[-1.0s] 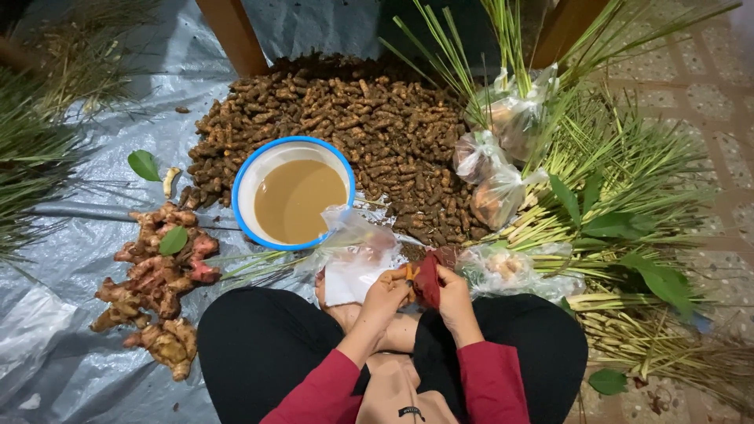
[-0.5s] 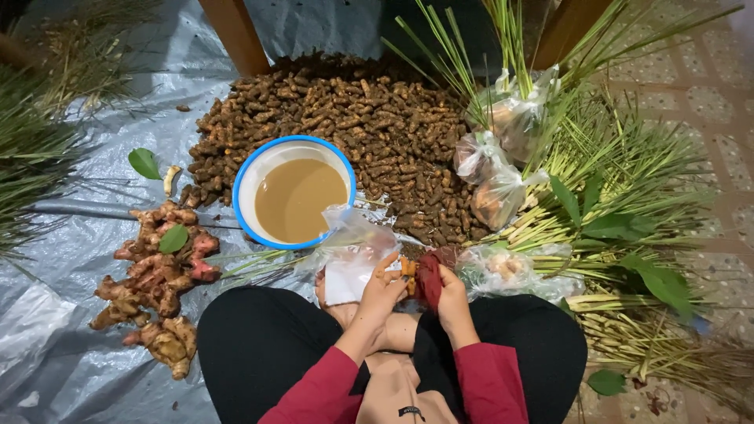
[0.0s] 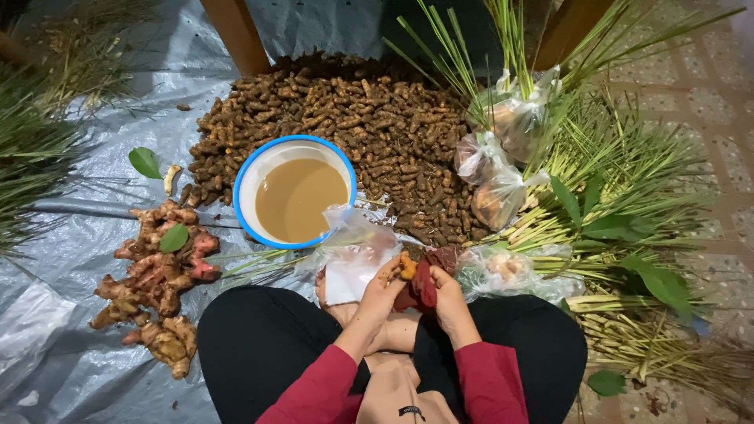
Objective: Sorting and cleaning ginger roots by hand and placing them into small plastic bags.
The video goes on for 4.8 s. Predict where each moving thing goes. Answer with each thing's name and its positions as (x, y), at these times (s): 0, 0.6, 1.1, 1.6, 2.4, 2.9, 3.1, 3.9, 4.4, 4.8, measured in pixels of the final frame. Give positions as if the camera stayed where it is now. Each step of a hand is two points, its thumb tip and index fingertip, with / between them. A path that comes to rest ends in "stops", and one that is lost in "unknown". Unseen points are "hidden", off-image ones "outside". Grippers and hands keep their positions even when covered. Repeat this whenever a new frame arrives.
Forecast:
small orange root: (408, 266) (411, 270) (344, 251) (292, 245) (317, 253) (309, 252) (316, 248) hidden hidden hidden
dark red cloth: (425, 281) (430, 280) (413, 278) (397, 285) stops
clear plastic bag with lemongrass and roots: (356, 240) (356, 240) (356, 240) (338, 234) (341, 240) (337, 243) (340, 249) (351, 259) (358, 265) (353, 245)
left hand: (409, 272)/(405, 254) (400, 276)/(400, 271) (338, 266)/(338, 258) (287, 254)/(285, 252) (311, 260)/(313, 259) (298, 260)/(302, 256) (309, 257)/(310, 255) (329, 258)/(312, 263) (331, 268)/(334, 268) (317, 234)/(315, 238)
right hand: (413, 277)/(416, 279) (432, 268)/(433, 274) (428, 285)/(430, 276) (336, 268)/(315, 252) (337, 262)/(344, 243) (352, 240)/(354, 220) (354, 238)/(357, 236) (380, 261)/(369, 256) (399, 269)/(404, 271) (389, 232)/(385, 219)

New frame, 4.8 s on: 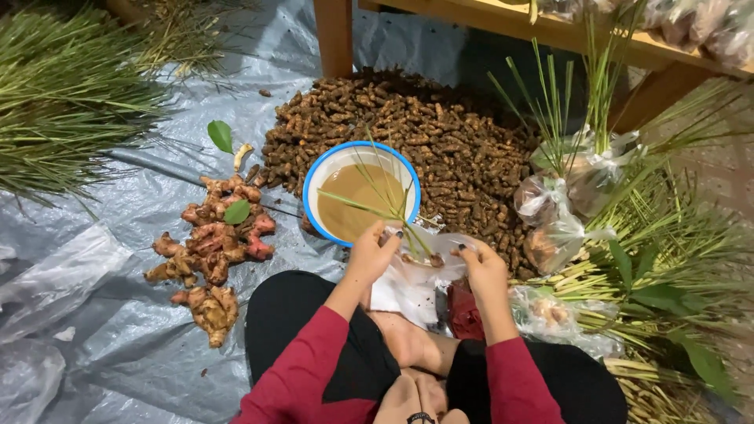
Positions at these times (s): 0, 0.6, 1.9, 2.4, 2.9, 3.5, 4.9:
dark red cloth: (464, 312) (464, 312) (489, 304) (488, 316) (483, 323) (502, 315) (486, 316)
clear plastic bag with lemongrass and roots: (424, 258) (417, 259) (407, 256) stops
left hand: (401, 239)/(397, 243) (388, 251)/(377, 240) (469, 293)/(479, 270) (473, 296)/(489, 262) (489, 285)/(488, 285) (494, 308)/(505, 292) (477, 292)/(478, 289)
right hand: (464, 253)/(460, 241) (504, 258)/(492, 248) (509, 292)/(502, 277) (484, 318)/(484, 300) (509, 325)/(502, 299) (517, 308)/(515, 283) (484, 320)/(473, 300)

